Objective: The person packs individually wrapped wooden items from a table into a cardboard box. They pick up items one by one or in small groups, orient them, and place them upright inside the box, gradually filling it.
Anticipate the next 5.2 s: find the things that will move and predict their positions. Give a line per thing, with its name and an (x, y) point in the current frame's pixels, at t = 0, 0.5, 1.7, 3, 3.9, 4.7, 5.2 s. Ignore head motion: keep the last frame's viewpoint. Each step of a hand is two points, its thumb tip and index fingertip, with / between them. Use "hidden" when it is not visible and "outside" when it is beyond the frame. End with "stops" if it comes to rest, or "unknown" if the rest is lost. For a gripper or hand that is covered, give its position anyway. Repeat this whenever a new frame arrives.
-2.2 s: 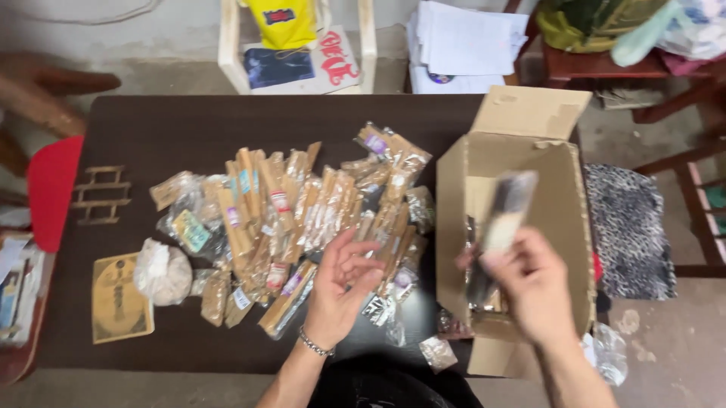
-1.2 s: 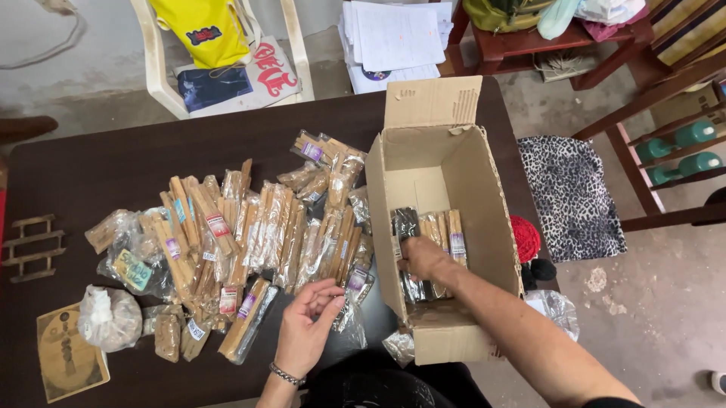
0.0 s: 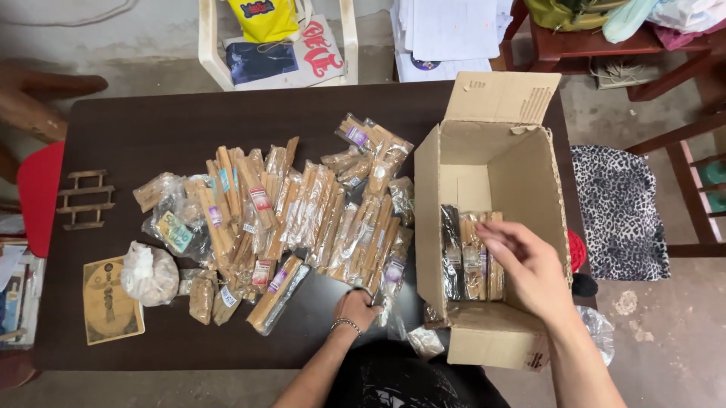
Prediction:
dark stick packet with white label: (374, 304) (325, 317) (495, 258) (495, 265) stops
small wood packet with purple label: (394, 271) (394, 271) (394, 271) (394, 271) (351, 302) (380, 297) (450, 273)
left hand: (381, 308)/(369, 316) (324, 330)/(317, 328) (366, 335)/(363, 317) (371, 306)/(403, 296) (345, 246)/(342, 255) (389, 296)/(393, 304) (438, 304)/(438, 282)
right hand: (489, 244)/(483, 224) (372, 326)/(369, 303) (489, 247)/(489, 236) (488, 268)/(502, 283) (330, 345)/(327, 315) (370, 323)/(373, 287) (438, 296)/(435, 259)

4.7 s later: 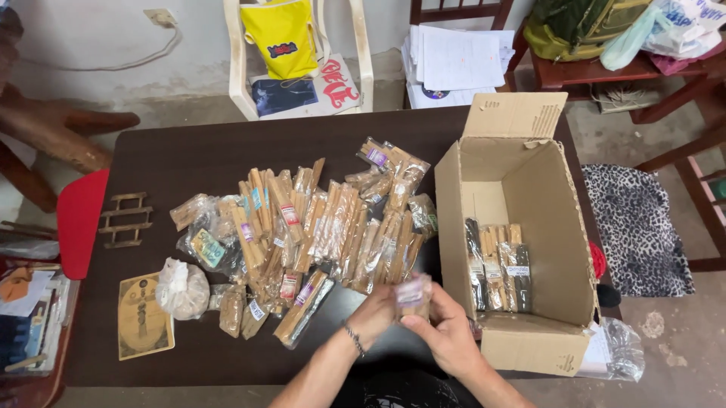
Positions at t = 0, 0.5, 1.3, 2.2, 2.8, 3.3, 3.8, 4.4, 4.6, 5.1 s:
small wood packet with purple label: (412, 297) (480, 269) (460, 188) (469, 184) stops
small bag of wood pieces: (362, 179) (362, 179) (362, 179) (362, 179) (371, 181) (379, 182) (462, 179) (550, 203) (532, 177) (471, 198)
bag of short wood sticks with white label: (378, 189) (378, 189) (378, 189) (378, 189) (378, 189) (409, 192) (467, 198) (579, 241) (593, 255) (582, 283)
left hand: (420, 297)/(424, 305) (472, 296)/(470, 277) (430, 284)/(409, 258) (402, 289)/(388, 274) (386, 198)/(378, 172) (388, 200)/(380, 178) (490, 219)/(470, 179) (562, 230)/(560, 199) (528, 201)/(538, 177) (472, 198)/(481, 185)
right hand: (406, 319)/(406, 286) (471, 288)/(465, 256) (470, 192)/(461, 187) (453, 217)/(449, 219) (491, 221)/(483, 206) (547, 322)/(539, 309) (507, 261)/(522, 210) (573, 249)/(575, 235) (588, 268)/(589, 241) (576, 295)/(581, 266)

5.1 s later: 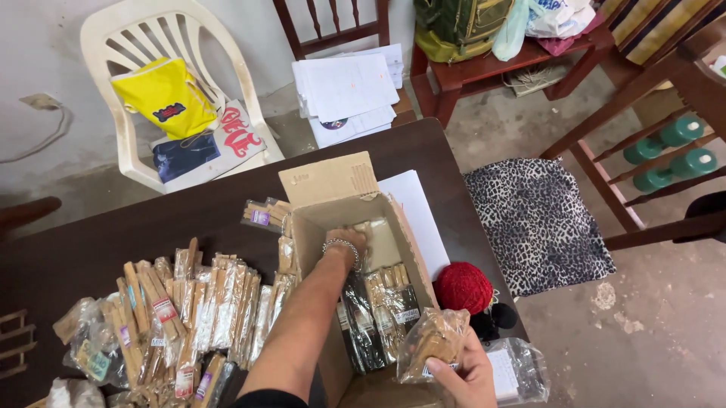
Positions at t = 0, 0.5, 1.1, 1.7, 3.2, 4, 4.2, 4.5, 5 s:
small bag of wood pieces: (361, 241) (354, 248) (345, 256) stops
bag of short wood sticks with white label: (433, 345) (427, 341) (382, 301) (421, 336) (387, 247) stops
clear packet of short wood sticks: (286, 254) (286, 254) (286, 254) (286, 254) (286, 254) (286, 254) (286, 254) (286, 254) (261, 248)
left hand: (357, 245)/(367, 227) (363, 249)/(368, 239) (390, 306)/(373, 274) (375, 253)/(383, 240) (374, 259)/(377, 252) (386, 261)/(385, 259) (304, 242)/(314, 233) (279, 257)/(256, 246) (257, 248)/(246, 228)
right hand: (426, 362)/(435, 322) (420, 357)/(428, 333) (381, 339)/(401, 290) (405, 355)/(416, 314) (403, 349)/(400, 320) (403, 344)/(399, 323) (407, 338)/(405, 318) (409, 326)/(411, 308) (415, 328)/(418, 302)

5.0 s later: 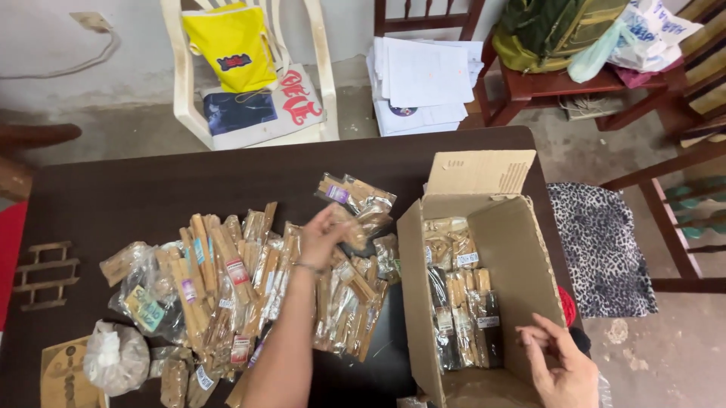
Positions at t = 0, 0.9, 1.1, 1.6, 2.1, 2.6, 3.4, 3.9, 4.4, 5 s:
clear packet of short wood sticks: (347, 227) (468, 227) (465, 227) (460, 228) stops
wood packet labeled BABA: (373, 221) (373, 221) (373, 221) (373, 221) (372, 221) (374, 219) (474, 308) (507, 250) (439, 253) (427, 251)
left hand: (351, 226)/(335, 202) (475, 231)/(469, 232) (465, 236)/(465, 228) (502, 230)/(503, 221) (376, 229)/(362, 219) (376, 234)/(361, 238) (463, 298)/(474, 282) (429, 333)/(431, 319) (415, 363)/(419, 352) (394, 352)/(397, 339)
right hand: (528, 341)/(534, 315) (519, 348)/(518, 328) (520, 352)/(518, 332) (520, 352)/(516, 334) (516, 342)/(513, 327) (511, 340)/(511, 323) (485, 329)/(476, 300) (518, 269)/(517, 241) (458, 255)/(444, 253) (451, 256)/(434, 254)

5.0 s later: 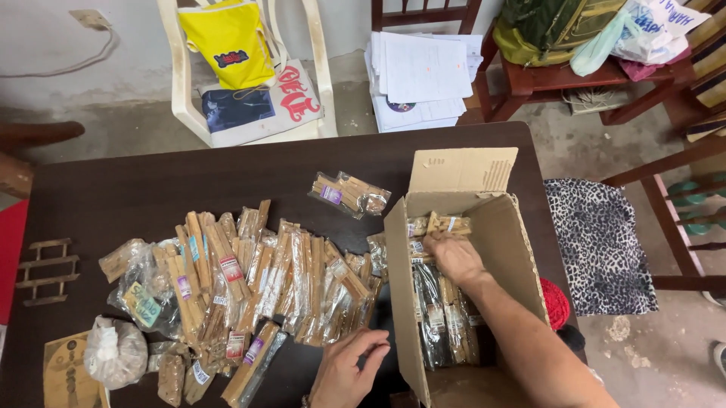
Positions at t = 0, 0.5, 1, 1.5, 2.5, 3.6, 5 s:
flat wood stick packet with purple label: (332, 194) (332, 194) (324, 185) (341, 207) (480, 334) (460, 326) (459, 326)
clear bag of wood sticks: (364, 193) (364, 193) (370, 195) (355, 200) (443, 268) (377, 319) (460, 305)
left hand: (385, 347)/(389, 334) (376, 343)/(378, 330) (339, 204)/(366, 174) (336, 222)/(338, 201) (443, 257)/(444, 274) (384, 323)/(384, 322) (320, 395)/(297, 369)
right hand: (447, 252)/(430, 250) (419, 260)/(427, 272) (454, 330)/(454, 291) (501, 377)/(503, 344) (475, 350)/(472, 307) (452, 312)/(447, 333) (469, 329)/(453, 322)

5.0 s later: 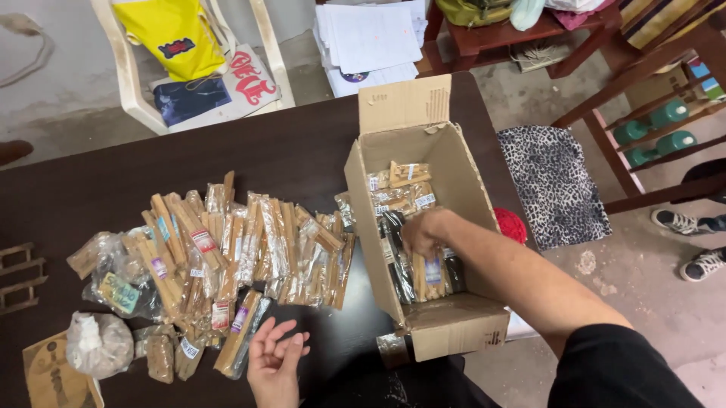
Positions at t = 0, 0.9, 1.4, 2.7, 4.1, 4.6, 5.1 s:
clear bag of wood sticks: (423, 244) (414, 221) (414, 221) (414, 221) hidden hidden hidden
bundle of long wrapped wood sticks: (323, 238) (313, 245) (304, 301) (335, 303) (410, 283) (437, 195) (309, 272)
left hand: (298, 337)/(275, 319) (329, 235)/(313, 236) (314, 333)/(308, 324) (324, 337)/(318, 315) (414, 274)/(430, 219) (432, 191)/(439, 150) (296, 279)/(301, 244)
right hand: (431, 260)/(418, 259) (432, 311)/(419, 289) (338, 345)/(334, 339) (317, 312)/(344, 311) (393, 314)/(386, 259) (507, 178)/(476, 156) (420, 259)/(413, 232)

